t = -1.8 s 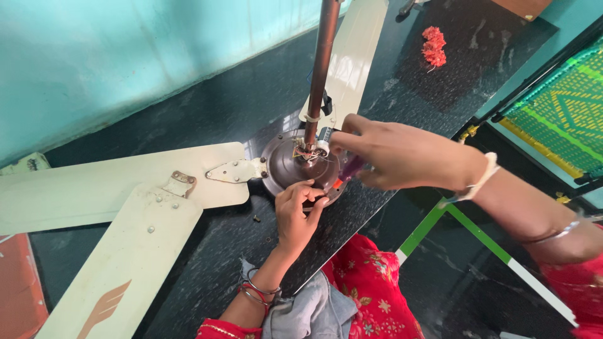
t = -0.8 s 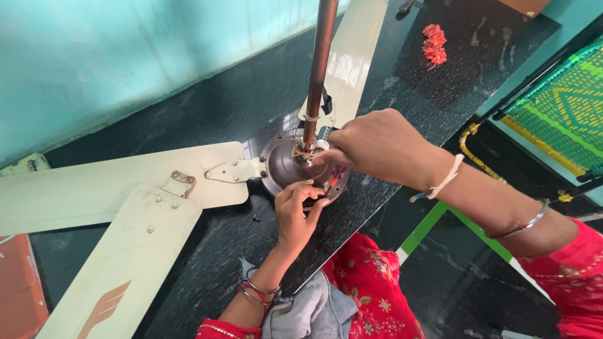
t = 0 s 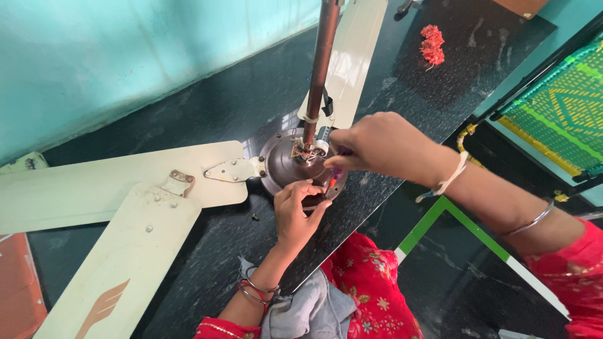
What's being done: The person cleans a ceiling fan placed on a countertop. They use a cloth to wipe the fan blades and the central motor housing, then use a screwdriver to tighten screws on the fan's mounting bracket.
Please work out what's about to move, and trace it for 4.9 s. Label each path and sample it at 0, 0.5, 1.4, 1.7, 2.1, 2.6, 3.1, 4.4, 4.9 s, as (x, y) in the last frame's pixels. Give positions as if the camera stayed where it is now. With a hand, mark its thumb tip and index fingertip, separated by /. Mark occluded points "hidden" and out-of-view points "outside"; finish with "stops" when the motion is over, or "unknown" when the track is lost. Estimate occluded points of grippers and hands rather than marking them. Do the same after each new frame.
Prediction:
right hand: (331, 167)/(352, 150) (358, 169)/(340, 155) (336, 168)/(345, 154) (357, 173)/(345, 160) (334, 162)/(359, 148) (342, 164)/(355, 147) (355, 174)/(354, 157) (356, 177)/(336, 156) (344, 164)/(350, 151)

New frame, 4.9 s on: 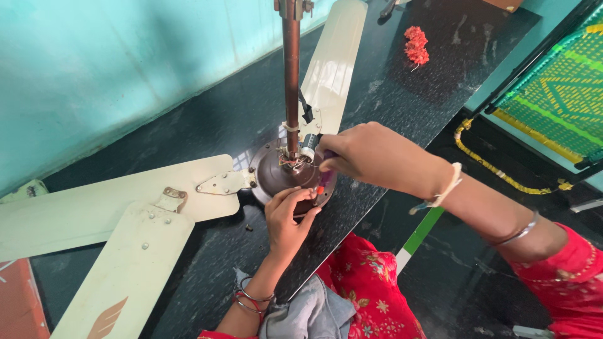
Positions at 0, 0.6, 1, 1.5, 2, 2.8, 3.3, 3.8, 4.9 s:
purple-handled screwdriver: (326, 176) (328, 178) (325, 181) (324, 184) (318, 187) (325, 175) (318, 178) (325, 181) (324, 184)
left hand: (317, 207)/(308, 192) (311, 202)/(310, 198) (306, 201)/(308, 192) (308, 200)/(309, 197) (313, 202)/(309, 199) (315, 204)/(308, 198) stops
right hand: (325, 170)/(330, 157) (334, 187)/(318, 165) (319, 174)/(328, 159) (329, 187)/(323, 169) (314, 190)/(301, 163) (331, 182)/(332, 162) (317, 178)/(312, 159) (314, 170)/(339, 160) (331, 191)/(323, 180)

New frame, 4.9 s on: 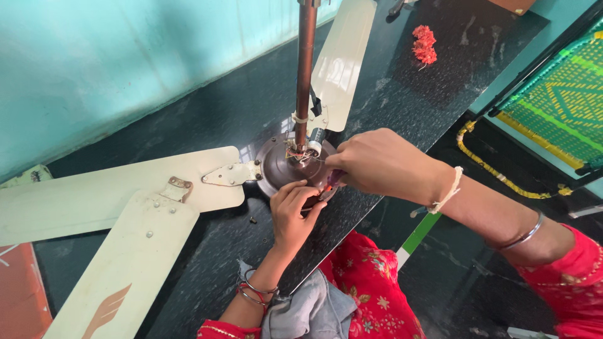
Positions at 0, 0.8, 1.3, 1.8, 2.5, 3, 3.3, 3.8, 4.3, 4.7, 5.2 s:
purple-handled screwdriver: (334, 178) (335, 186) (327, 197) (262, 235) (262, 245) (254, 241) (248, 245) (247, 243) (254, 243) (256, 240) (265, 237)
grey cloth: (307, 308) (307, 308) (307, 308) (305, 309) (307, 199) (299, 194) (304, 196) (311, 214) (342, 235) (345, 208) (324, 229)
left hand: (324, 201)/(316, 192) (323, 202)/(317, 193) (329, 207)/(313, 181) (279, 192)/(285, 193) (256, 194)/(271, 192) (250, 192)/(254, 181) (248, 191)/(255, 180) (248, 190)/(256, 181) (253, 189)/(261, 181) (258, 189)/(263, 180) (267, 187)/(279, 185)
right hand: (340, 185)/(333, 174) (336, 176)/(354, 172) (331, 210)/(339, 195) (311, 327)/(298, 313) (331, 172)/(335, 144) (274, 190)/(260, 166) (300, 220)/(291, 196) (324, 209)/(320, 193) (371, 193)/(371, 198) (366, 169)/(361, 149) (336, 199)/(336, 184)

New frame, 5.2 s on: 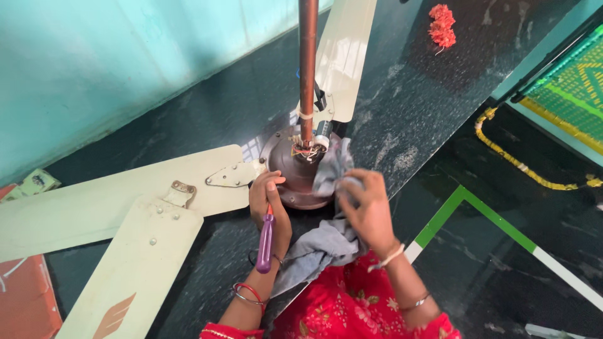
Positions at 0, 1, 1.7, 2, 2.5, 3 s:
purple-handled screwdriver: (266, 236) (264, 239) (192, 236) (194, 232) (211, 231) (322, 277)
grey cloth: (328, 231) (333, 231) (297, 318) stops
small dark screw: (254, 221) (254, 221) (254, 221) (254, 221) (309, 201) (362, 181)
left hand: (269, 184)/(281, 182) (268, 185)/(283, 185) (205, 187)/(231, 184) (205, 185)/(230, 183) (218, 182)/(241, 182) (331, 216)/(334, 213)
right hand: (341, 198)/(342, 182) (350, 168)/(358, 164) (285, 266)/(288, 258) (269, 243)/(268, 239) (268, 237)/(265, 229) (362, 184)/(364, 180)

